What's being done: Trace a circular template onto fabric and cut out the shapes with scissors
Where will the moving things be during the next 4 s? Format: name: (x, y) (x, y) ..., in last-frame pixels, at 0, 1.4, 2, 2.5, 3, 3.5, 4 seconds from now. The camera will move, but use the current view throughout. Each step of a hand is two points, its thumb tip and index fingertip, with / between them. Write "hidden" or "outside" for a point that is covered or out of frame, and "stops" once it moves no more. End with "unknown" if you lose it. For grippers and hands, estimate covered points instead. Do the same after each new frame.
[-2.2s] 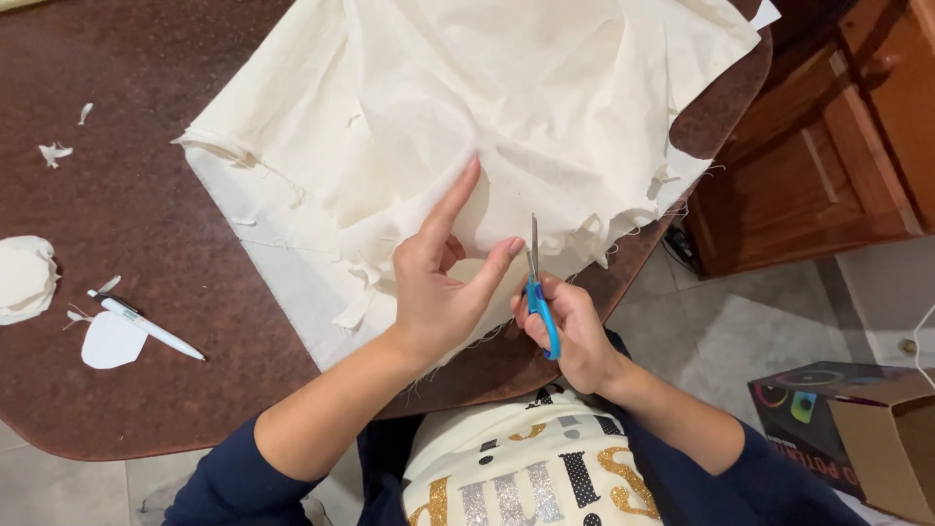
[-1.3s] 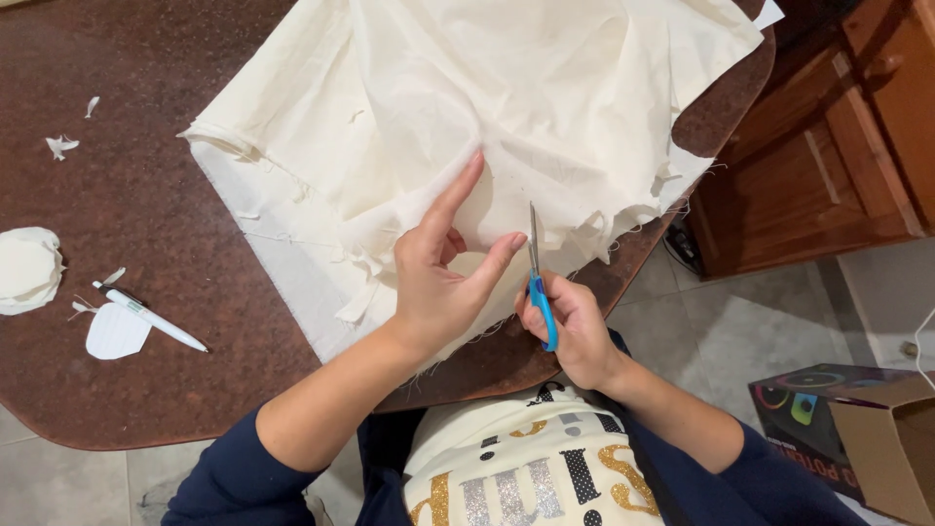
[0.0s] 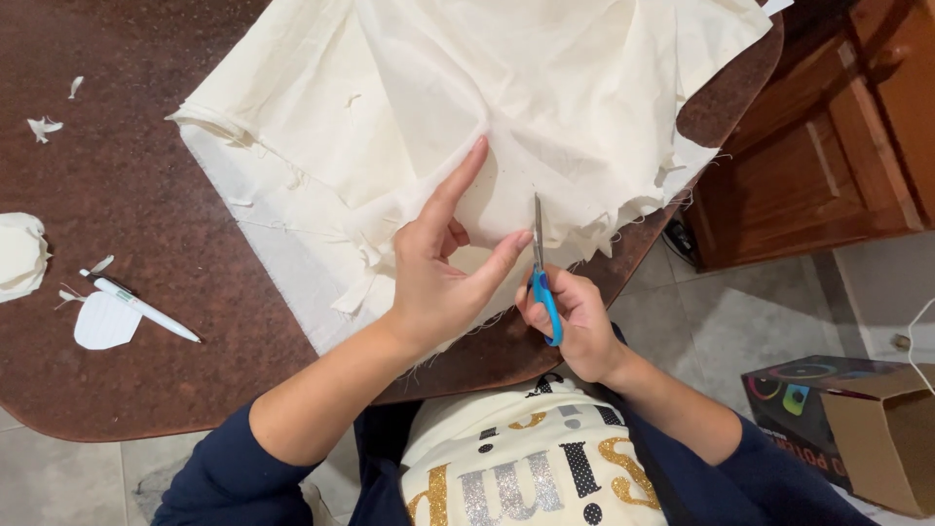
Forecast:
left hand: (521, 233)/(473, 145) (522, 232)/(478, 148) (527, 238)/(487, 150) (530, 245)/(502, 159) (532, 253)/(512, 165) (533, 255)/(516, 168) (523, 249)/(509, 162)
right hand: (528, 302)/(528, 323) (534, 309)/(536, 319) (539, 307)/(530, 313) (545, 307)/(534, 309) (549, 305)/(548, 313) (549, 303)/(537, 303) (545, 306)/(539, 310)

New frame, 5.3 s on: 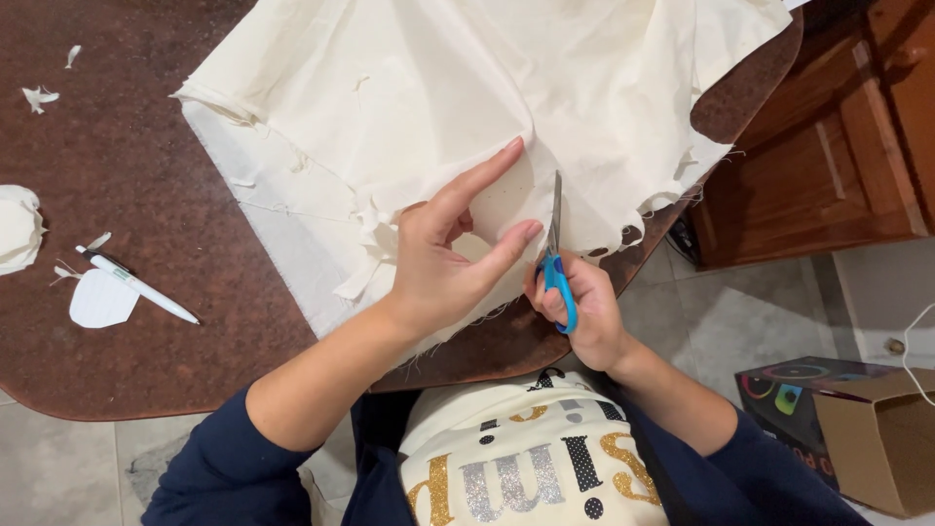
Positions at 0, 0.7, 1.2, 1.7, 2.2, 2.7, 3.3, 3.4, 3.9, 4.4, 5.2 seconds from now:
blue-handled scissors: (554, 254) (560, 254) (567, 258) (581, 253) (572, 243) (594, 241) (588, 229) (592, 230) (586, 232) (580, 233) (566, 235)
left hand: (535, 223)/(511, 150) (536, 235)/(521, 145) (536, 235)/(524, 145) (529, 239)/(523, 149) (528, 241)/(522, 150) (528, 244)/(527, 157) (530, 245)/(530, 159) (528, 246)/(532, 159) (522, 221)/(529, 167) (522, 229)/(530, 172) (532, 243)/(542, 180)
right hand: (549, 294)/(543, 301) (560, 298)/(564, 303) (572, 301)/(578, 308) (587, 293)/(601, 299) (586, 282)/(596, 292) (609, 280)/(643, 266) (606, 266)/(640, 258) (613, 267)/(642, 259) (605, 269)/(637, 260) (604, 270)/(634, 258) (589, 272)/(626, 252)

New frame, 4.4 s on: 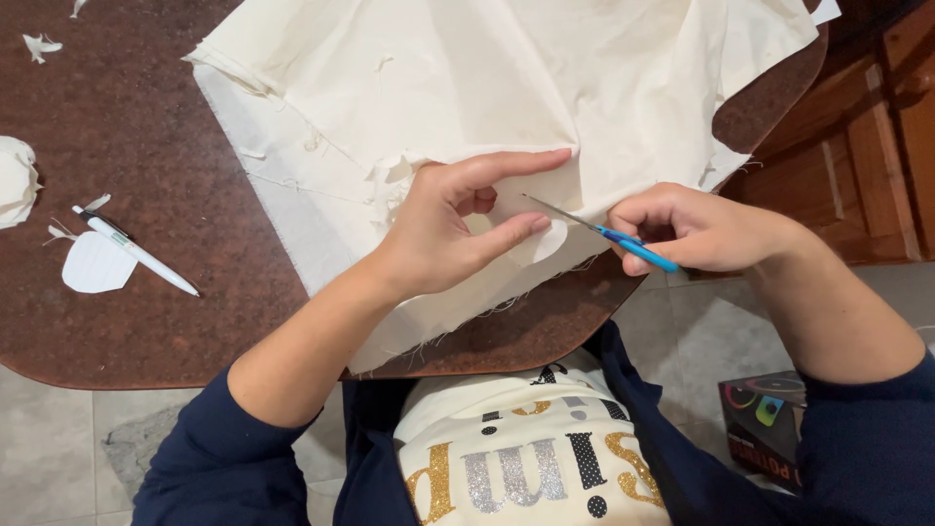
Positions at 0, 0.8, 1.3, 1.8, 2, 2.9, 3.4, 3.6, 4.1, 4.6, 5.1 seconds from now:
blue-handled scissors: (599, 229) (585, 230) (582, 228) (589, 227) (591, 224) (497, 270) (484, 226) (492, 239) (504, 264) (487, 259) (503, 258)
large cream fabric: (526, 101) (527, 103) (527, 106) (526, 108) (527, 107) (541, 89) (511, 90) (524, 87) (525, 92) (510, 103) (506, 110)
left hand: (547, 220)/(561, 162) (555, 235)/(572, 172) (553, 246)/(574, 177) (550, 258)/(582, 192) (543, 259)/(579, 196) (394, 271)/(335, 158) (447, 313)/(372, 230) (424, 266)/(390, 220) (448, 244)/(395, 215) (445, 253)/(386, 222) (443, 259)/(380, 224)
right hand: (620, 268)/(651, 259) (606, 269)/(644, 252) (603, 265)/(647, 241) (619, 260)/(663, 223) (627, 247)/(665, 219) (522, 315)/(538, 302) (502, 259)/(520, 276) (504, 276)/(521, 284) (505, 306)/(529, 300) (504, 296)/(512, 297) (519, 298)/(543, 288)

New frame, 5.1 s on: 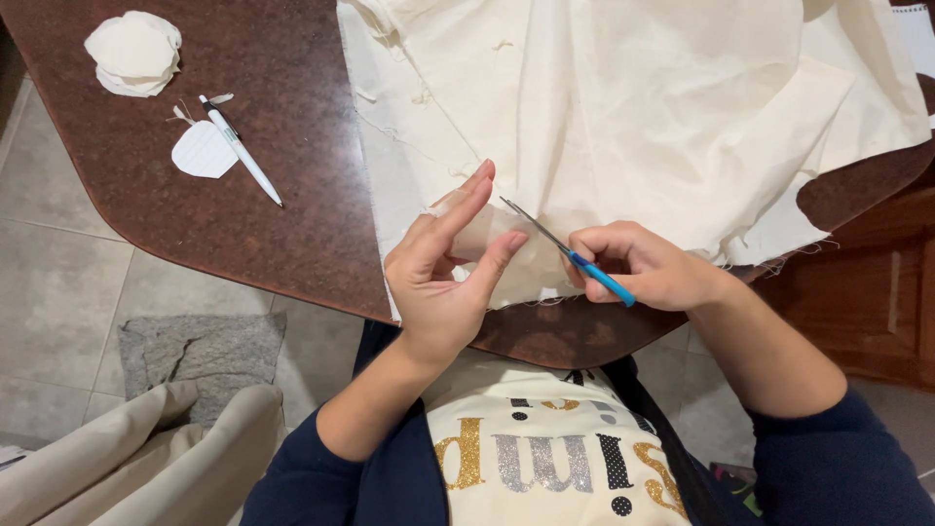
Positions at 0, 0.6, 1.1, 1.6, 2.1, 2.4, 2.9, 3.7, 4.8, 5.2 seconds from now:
left hand: (524, 232)/(483, 181) (520, 239)/(489, 187) (525, 247)/(499, 193) (524, 252)/(496, 194) (525, 257)/(503, 198) (525, 257)/(509, 196) (524, 260)/(508, 197) (517, 265)/(517, 225) (513, 271)/(517, 231) (496, 264)/(500, 233)
right hand: (577, 293)/(597, 293) (598, 295)/(636, 277) (585, 294)/(616, 270) (589, 292)/(632, 263) (588, 293)/(631, 262) (587, 297)/(625, 264) (593, 289)/(640, 256) (603, 295)/(645, 256) (596, 299)/(636, 264) (592, 296)/(631, 264)

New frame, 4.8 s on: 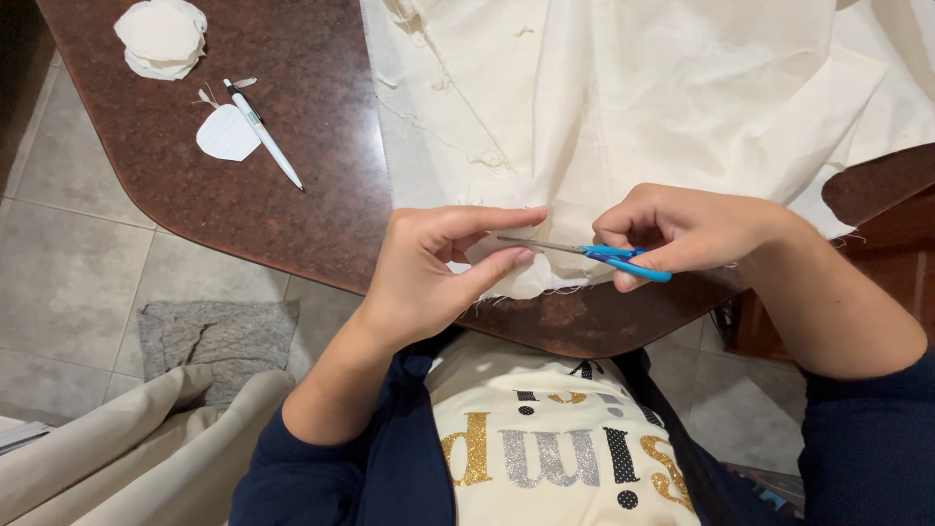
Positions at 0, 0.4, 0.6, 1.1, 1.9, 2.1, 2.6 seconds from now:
blue-handled scissors: (586, 251) (583, 248) (579, 249) (575, 250) (568, 252) (564, 252) (559, 253)
right hand: (612, 288)/(654, 253) (609, 284)/(649, 253) (605, 287)/(644, 254) (601, 289)/(640, 251) (592, 290)/(632, 257) (588, 292)/(628, 258) (581, 293)/(622, 256)

